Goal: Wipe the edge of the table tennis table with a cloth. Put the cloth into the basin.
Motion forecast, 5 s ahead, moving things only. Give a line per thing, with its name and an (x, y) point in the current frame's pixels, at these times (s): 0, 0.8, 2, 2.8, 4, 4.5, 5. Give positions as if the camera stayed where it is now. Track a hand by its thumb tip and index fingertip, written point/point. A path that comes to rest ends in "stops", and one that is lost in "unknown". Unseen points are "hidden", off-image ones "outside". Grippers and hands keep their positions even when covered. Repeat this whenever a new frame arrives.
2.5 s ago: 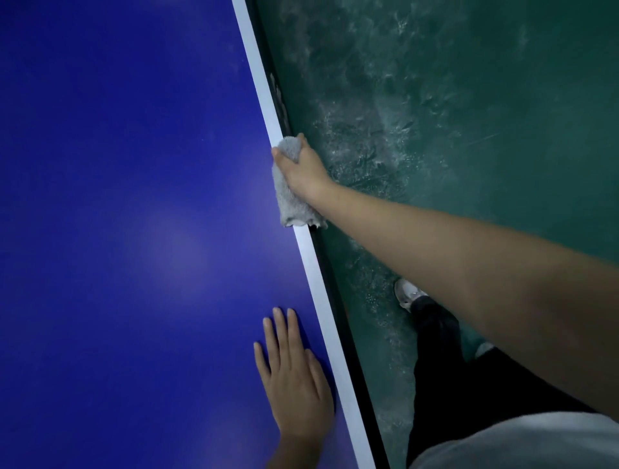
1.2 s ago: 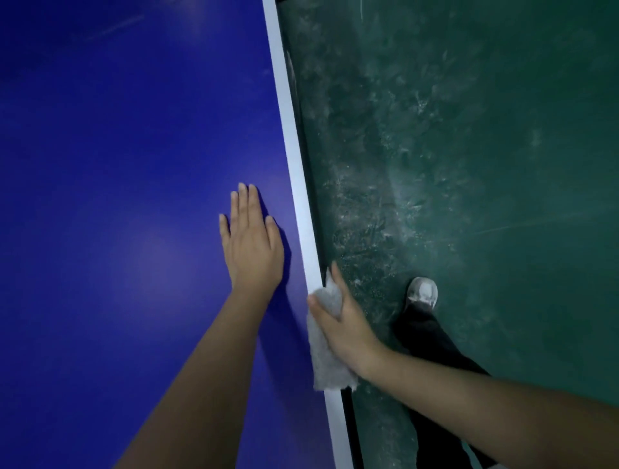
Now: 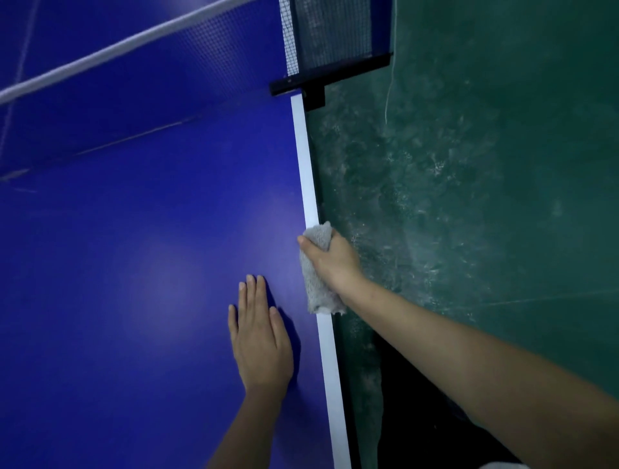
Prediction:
gray cloth: (318, 273) (292, 219) (242, 159) (272, 258) (312, 432) outside outside
left hand: (269, 309)/(255, 276) (261, 303)/(261, 287) (255, 307)/(226, 290) (414, 342)/(394, 353) outside outside unknown
right hand: (296, 232)/(308, 236) (279, 270)/(255, 227) (243, 199)/(213, 203) (296, 308)/(248, 321) outside outside unknown

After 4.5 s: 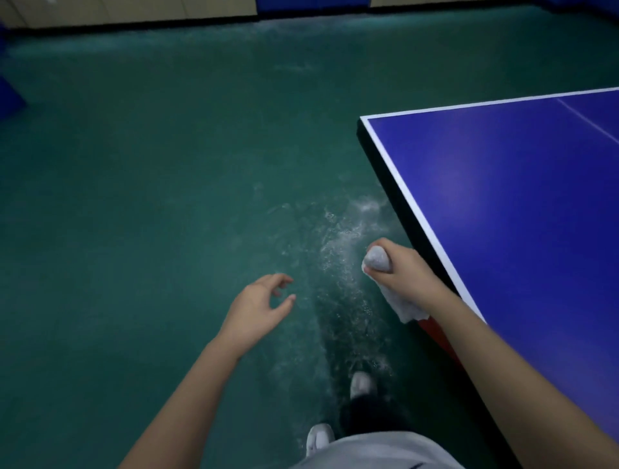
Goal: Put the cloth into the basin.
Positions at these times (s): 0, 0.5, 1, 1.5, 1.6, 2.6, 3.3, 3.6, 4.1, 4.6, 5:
gray cloth: (393, 286) (339, 192) (319, 117) (332, 57) (341, 60) (489, 35) (616, 41) outside outside outside outside
left hand: (291, 295)/(292, 281) (272, 195)/(273, 191) (272, 116)/(274, 114) (296, 48)/(298, 49) (308, 47)/(310, 48) (470, 27)/(472, 28) (599, 31)/(601, 33) outside outside outside outside
right hand: (363, 268)/(368, 260) (317, 181)/(322, 175) (304, 110)/(307, 105) (326, 52)/(330, 49) (336, 55)/(340, 53) (488, 30)/(493, 30) (616, 36)/outside outside outside outside outside

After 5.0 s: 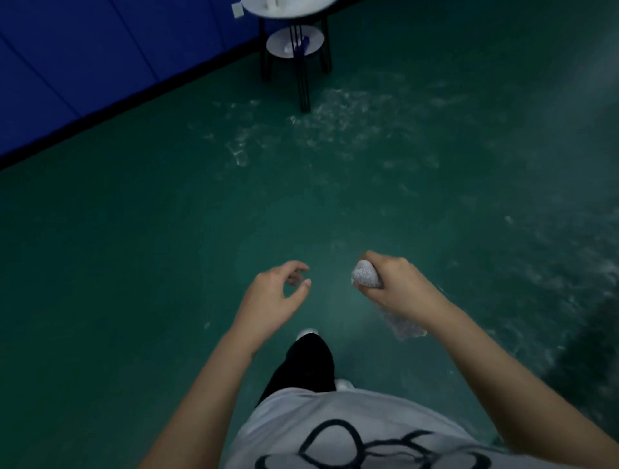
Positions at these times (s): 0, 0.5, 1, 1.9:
gray cloth: (383, 298) (374, 102) (378, 25) outside
left hand: (306, 282)/(308, 272) (321, 88)/(322, 85) (338, 20)/(338, 20) outside
right hand: (356, 284)/(362, 271) (359, 96)/(362, 90) (367, 21)/(369, 18) outside

